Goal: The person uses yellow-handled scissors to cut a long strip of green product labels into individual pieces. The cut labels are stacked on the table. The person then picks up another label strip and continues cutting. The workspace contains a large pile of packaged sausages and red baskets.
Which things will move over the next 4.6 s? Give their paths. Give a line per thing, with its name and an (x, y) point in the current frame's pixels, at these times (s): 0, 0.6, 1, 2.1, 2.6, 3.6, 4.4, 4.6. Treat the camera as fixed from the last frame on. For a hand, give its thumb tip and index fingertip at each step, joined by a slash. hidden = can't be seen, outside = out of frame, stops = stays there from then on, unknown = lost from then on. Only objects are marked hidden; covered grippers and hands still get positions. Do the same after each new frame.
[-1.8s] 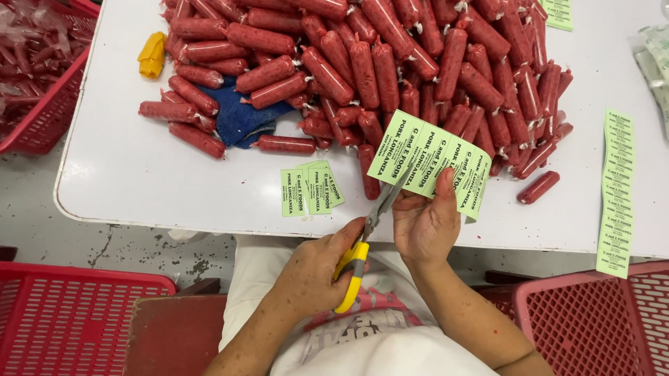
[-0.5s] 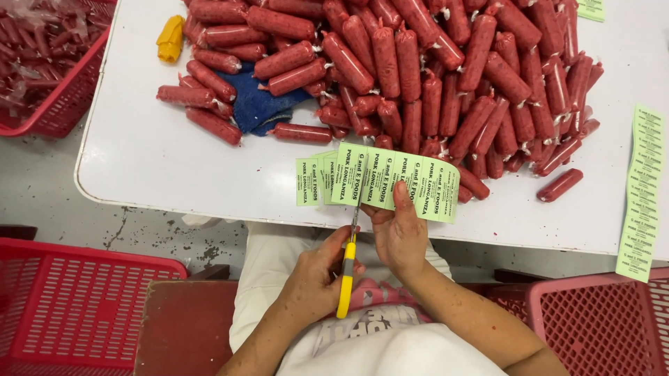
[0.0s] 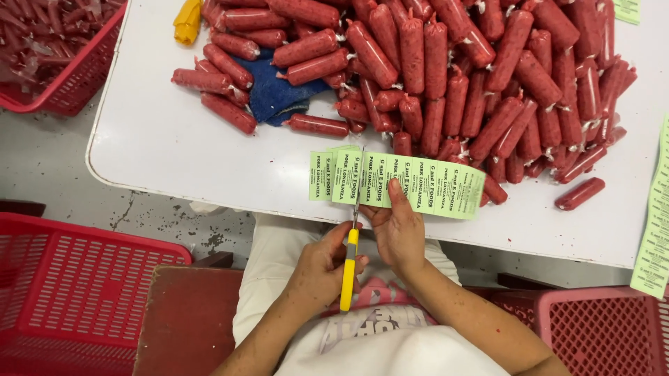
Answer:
yellow-handled scissors: (353, 232) (350, 224) (342, 217) (383, 241) (384, 230) (380, 231) (364, 234) (361, 235)
green label strip: (410, 183) (424, 183) (432, 192) (510, 153) (492, 165) (481, 167) (453, 187) (445, 186)
left hand: (366, 261)/(361, 225) (365, 254)/(362, 229) (367, 263)/(349, 207) (366, 276)/(378, 224) (369, 263)/(378, 212) (379, 258)/(379, 216) (375, 264)/(367, 220) (372, 267)/(368, 224)
right hand: (397, 186)/(378, 182) (391, 182)/(372, 179) (424, 193)/(408, 162) (506, 147)/(495, 121) (472, 159)/(469, 136) (464, 159)/(462, 138) (408, 203)/(417, 179) (408, 186)/(400, 170)

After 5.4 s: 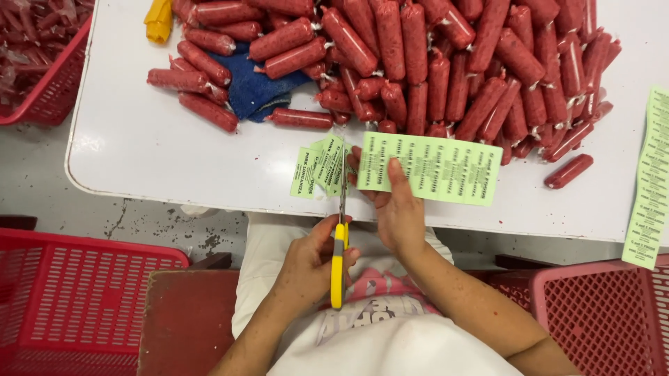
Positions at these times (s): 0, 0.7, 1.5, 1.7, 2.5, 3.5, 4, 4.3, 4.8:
yellow-handled scissors: (341, 225) (339, 155) (385, 214) (387, 213) (380, 216) (346, 222) (337, 222) (333, 189) (336, 204)
green label strip: (430, 168) (408, 184) (483, 142) (479, 142) (470, 146) (392, 174) (425, 173) (401, 201) (457, 142)
left hand: (359, 256)/(348, 221) (366, 196)/(343, 141) (376, 247)/(382, 194) (374, 245)/(384, 192) (368, 248)/(381, 200) (359, 254)/(354, 212) (354, 257)/(344, 215) (364, 219)/(343, 168) (359, 234)/(343, 181)
right hand: (396, 162)/(375, 149) (425, 189)/(420, 152) (492, 143)/(478, 115) (489, 144)/(476, 116) (471, 148)/(468, 121) (363, 205)/(380, 178) (395, 176)/(388, 153) (375, 212)/(363, 188) (423, 156)/(442, 132)

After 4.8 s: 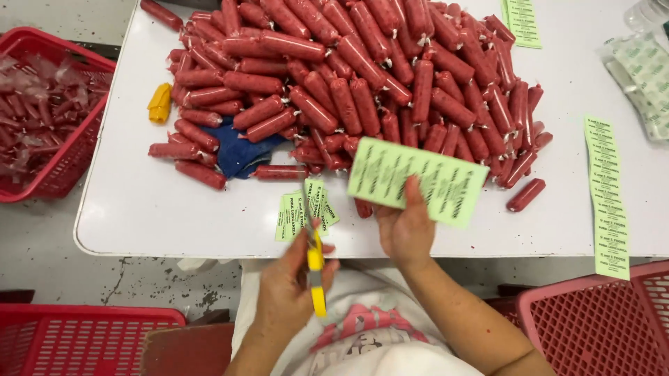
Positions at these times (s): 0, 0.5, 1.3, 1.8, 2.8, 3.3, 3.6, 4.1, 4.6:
yellow-handled scissors: (313, 243) (354, 253) (350, 256) (340, 260) (318, 255) (333, 216) (315, 212) (344, 271) (352, 257)
green label strip: (416, 181) (420, 179) (411, 181) (385, 197) (370, 206) (394, 235) (382, 220) (407, 166) (402, 176)
left hand: (335, 269)/(317, 223) (345, 284)/(350, 234) (356, 282)/(351, 244) (351, 286)/(342, 248) (337, 286)/(329, 256) (349, 249)/(327, 204) (333, 239)/(311, 199) (333, 307)/(340, 252) (342, 289)/(347, 237)
right hand: (389, 195)/(403, 173) (421, 178)/(411, 161) (407, 181)/(402, 162) (382, 195)/(367, 181) (353, 203)/(343, 187) (372, 236)/(364, 205) (375, 232)/(390, 216) (417, 166)/(405, 146) (410, 176)/(396, 154)

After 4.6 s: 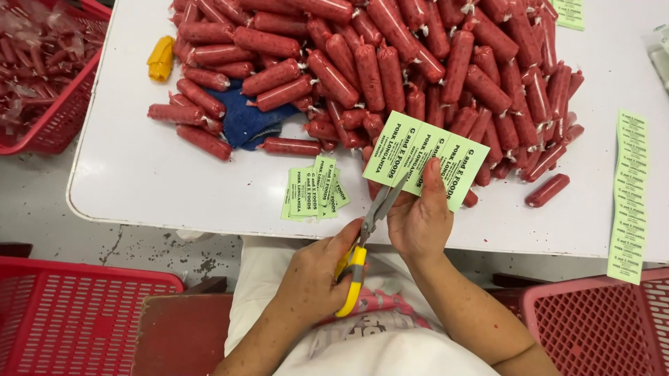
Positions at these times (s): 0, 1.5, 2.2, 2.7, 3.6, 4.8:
yellow-handled scissors: (361, 242) (337, 241) (335, 210) (336, 235) (361, 239) (337, 247)
green label strip: (426, 161) (366, 194) (376, 216) (413, 151) (408, 158) (361, 187)
left hand: (348, 274)/(358, 221) (350, 266)/(347, 234) (352, 232)/(330, 184) (343, 258)/(335, 215) (346, 273)/(357, 217) (344, 277)/(341, 235)
right hand: (437, 162)/(420, 135) (356, 216)/(358, 191) (366, 220)/(349, 187) (440, 162)/(418, 143) (435, 169)/(418, 151) (378, 191)/(363, 190)

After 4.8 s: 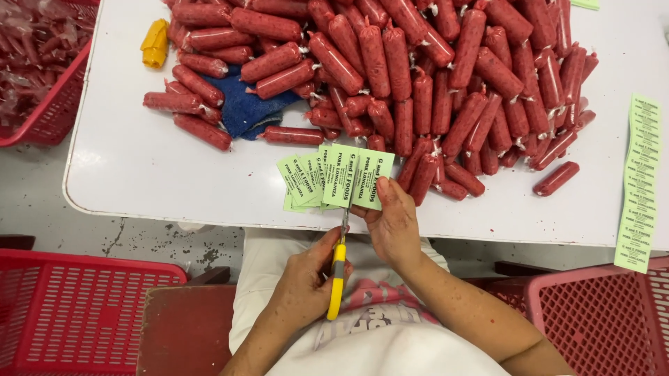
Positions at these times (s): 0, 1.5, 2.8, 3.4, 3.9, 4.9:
yellow-handled scissors: (342, 240) (287, 218) (248, 189) (233, 192) (206, 185) (148, 167)
green label strip: (366, 179) (327, 169) (336, 178) stops
long green label strip: (639, 183) (639, 183) (639, 183) (641, 173) (649, 167) (602, 236)
left hand: (349, 270)/(346, 227) (309, 248)/(296, 206) (271, 203)/(252, 169) (263, 204)/(237, 173) (232, 200)/(211, 172) (162, 184)/(145, 183)
right hand: (384, 183)/(368, 181) (345, 173)/(347, 183) (631, 170)/outside (617, 179)/(667, 170) (628, 179)/outside (663, 207)/(656, 207)

